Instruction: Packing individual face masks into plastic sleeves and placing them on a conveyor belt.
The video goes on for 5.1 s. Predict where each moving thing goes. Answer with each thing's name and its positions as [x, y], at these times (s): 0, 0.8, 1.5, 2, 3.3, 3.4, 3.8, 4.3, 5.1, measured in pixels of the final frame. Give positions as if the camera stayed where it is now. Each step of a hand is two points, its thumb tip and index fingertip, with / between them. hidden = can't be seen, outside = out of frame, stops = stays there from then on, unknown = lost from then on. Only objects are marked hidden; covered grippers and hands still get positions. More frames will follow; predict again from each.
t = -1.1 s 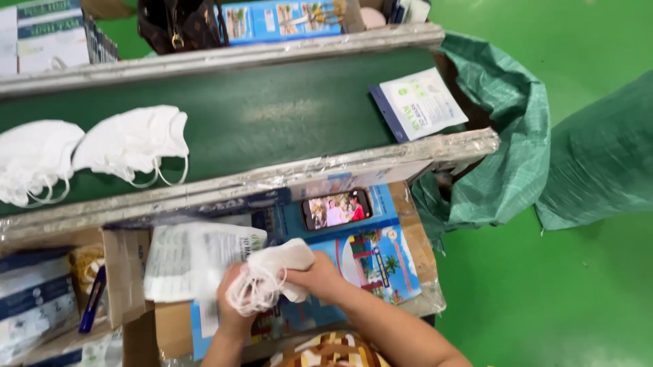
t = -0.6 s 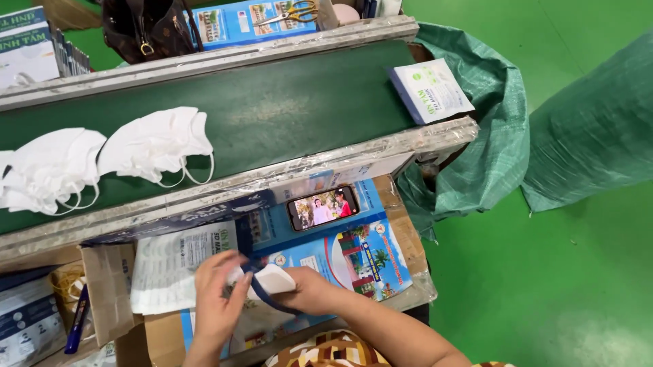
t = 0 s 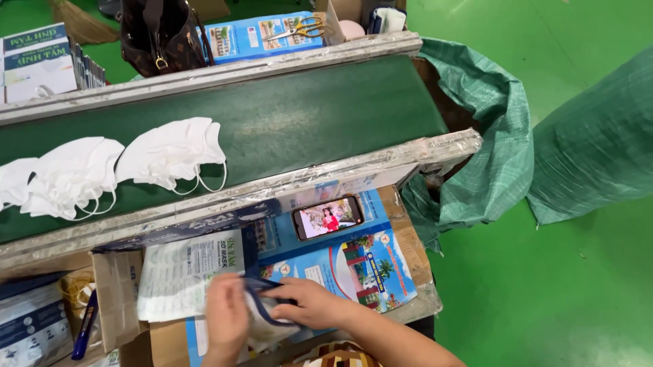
white plastic mask sleeve with navy top: [263, 318] [300, 222] [357, 117] stops
stack of white face masks: [172, 152] [172, 152] [199, 166] [291, 267] [304, 276] [301, 274] [313, 246] [283, 301] [286, 279]
white plastic mask sleeve with navy top: [194, 272] [194, 272] [194, 272] [194, 272] [194, 272] [194, 272] [194, 272] [193, 264] [253, 313]
left hand: [238, 284]/[239, 282] [209, 248]/[193, 227] [188, 178]/[182, 160] [273, 287]/[248, 240] [298, 292]/[303, 254] [284, 289]/[288, 252] [257, 267]/[252, 251] [250, 254]/[245, 257] [267, 272]/[264, 264]
right hand: [278, 313]/[275, 305] [339, 225]/[324, 225] [301, 283]/[297, 273] [306, 269]/[303, 247] [296, 291]/[293, 265] [301, 287]/[295, 270] [320, 263]/[315, 247] [299, 305]/[290, 287] [291, 304]/[284, 293]

